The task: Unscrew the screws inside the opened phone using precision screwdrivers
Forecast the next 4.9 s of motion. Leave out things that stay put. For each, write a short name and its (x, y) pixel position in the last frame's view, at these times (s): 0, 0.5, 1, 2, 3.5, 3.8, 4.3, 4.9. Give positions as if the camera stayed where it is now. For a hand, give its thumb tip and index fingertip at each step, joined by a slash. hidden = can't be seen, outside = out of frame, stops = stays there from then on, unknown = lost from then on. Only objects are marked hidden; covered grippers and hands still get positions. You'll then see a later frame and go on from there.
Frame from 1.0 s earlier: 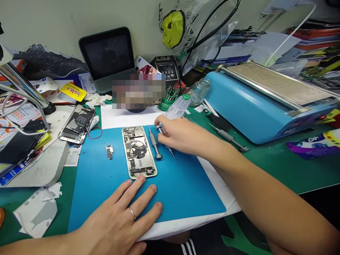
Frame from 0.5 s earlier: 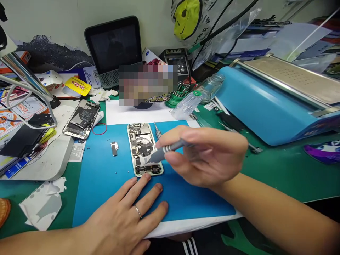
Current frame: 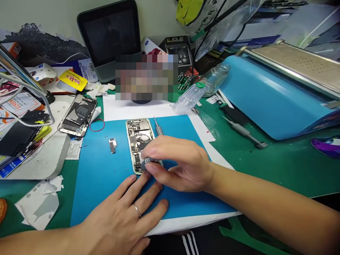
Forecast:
gray precision screwdriver with silver rings: (148, 162) (145, 161) (143, 162) (143, 163) (149, 151) (146, 153) (147, 154) (142, 158)
right hand: (150, 164)/(144, 161) (148, 163)/(140, 160) (147, 164)/(139, 164) (146, 165)/(136, 162) (145, 157)/(142, 142) (144, 160)/(138, 146) (144, 161)/(136, 151) (146, 160)/(135, 155)

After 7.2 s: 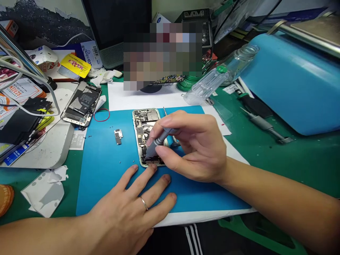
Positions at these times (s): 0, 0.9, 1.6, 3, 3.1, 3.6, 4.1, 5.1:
gray precision screwdriver with silver rings: (159, 140) (194, 93) (197, 100) hidden hidden hidden hidden (188, 119)
dark gray precision screwdriver: (172, 135) (172, 135) (172, 135) (175, 126) (175, 125) (177, 121) (189, 85) hidden
right hand: (159, 146)/(157, 131) (184, 94)/(192, 72) (180, 96)/(187, 102) (164, 123)/(165, 127) (165, 124)/(164, 127) (171, 119)/(160, 121) (175, 102)/(159, 94) (208, 87)/(196, 76)

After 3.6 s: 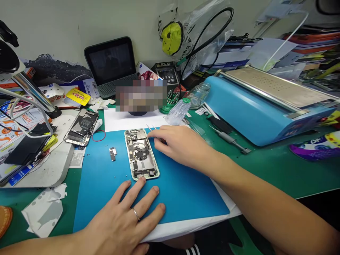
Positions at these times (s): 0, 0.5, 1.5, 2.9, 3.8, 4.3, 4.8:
dark gray precision screwdriver: (158, 141) (155, 122) (168, 119) (205, 116) (181, 101) (166, 111) (144, 149)
left hand: (156, 248)/(166, 209) (156, 250)/(166, 210) (155, 247)/(165, 208) (154, 248)/(165, 209) (147, 226)/(163, 206) (155, 249)/(165, 207) (153, 247)/(163, 207)
right hand: (157, 138)/(150, 140) (156, 127)/(144, 121) (170, 121)/(161, 115) (191, 125)/(201, 95) (174, 105)/(181, 80) (159, 116)/(167, 94) (138, 162)/(144, 144)

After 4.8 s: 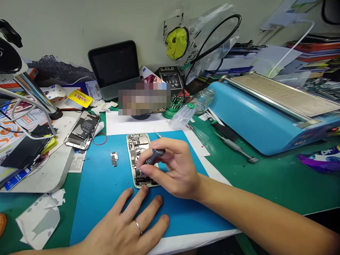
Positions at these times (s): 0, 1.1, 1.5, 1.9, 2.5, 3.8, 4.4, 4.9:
dark gray precision screwdriver: (151, 159) (153, 157) (173, 173) (173, 175) (174, 176) (173, 177) stops
left hand: outside/(167, 217) (151, 227)/(146, 235) (140, 192)/(145, 198) (139, 189)/(147, 192) (140, 190)/(147, 197) (139, 191)/(148, 186) (139, 191)/(146, 183) (140, 190)/(148, 191)
right hand: (142, 170)/(149, 152) (144, 164)/(161, 147) (162, 180)/(192, 160) (161, 185)/(188, 165) (162, 187)/(186, 167) (159, 185)/(192, 164) (158, 187)/(192, 168) (159, 188)/(194, 168)

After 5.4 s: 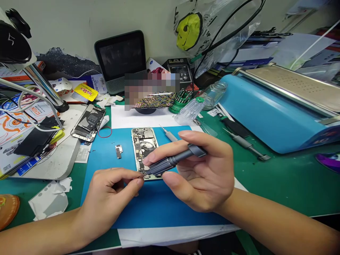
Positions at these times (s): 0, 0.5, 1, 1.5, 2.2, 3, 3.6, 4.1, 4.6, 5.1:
dark gray precision screwdriver: (173, 161) (173, 160) (183, 144) (170, 152) (160, 157) (157, 161) (156, 161) (156, 158) (156, 161) (154, 165)
left hand: (139, 179)/(145, 184) (141, 180)/(144, 175) (143, 190)/(151, 173) (160, 210)/(150, 176) (157, 208)/(151, 176) stops
right hand: (163, 175)/(185, 137) (161, 172)/(189, 134) (169, 154)/(203, 123) (163, 164)/(174, 135) (163, 164)/(158, 142) (165, 165)/(149, 152) (159, 169)/(149, 152) (159, 169)/(150, 150) (158, 166)/(148, 156) (162, 168)/(147, 160)

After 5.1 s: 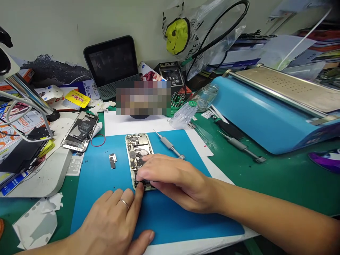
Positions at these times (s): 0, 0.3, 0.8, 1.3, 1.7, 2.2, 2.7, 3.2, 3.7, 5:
dark gray precision screwdriver: (147, 182) (149, 182) (150, 182) (151, 176) (154, 175) (153, 176) (152, 174) (151, 172) (144, 186) (164, 175)
left hand: (153, 229)/(144, 189) (153, 229)/(146, 190) (153, 229)/(143, 196) (155, 230)/(145, 189) (155, 229)/(145, 190) (154, 229)/(146, 188) (151, 230)/(151, 193) (152, 228)/(149, 189) (157, 245)/(154, 213) (135, 186)/(141, 190)
right hand: (156, 183)/(139, 179) (155, 184)/(140, 183) (155, 190)/(141, 180) (149, 181)/(140, 168) (153, 180)/(140, 169) (155, 179)/(139, 169) (154, 180)/(141, 167) (153, 178)/(141, 161) (144, 193)/(141, 185) (158, 180)/(167, 156)

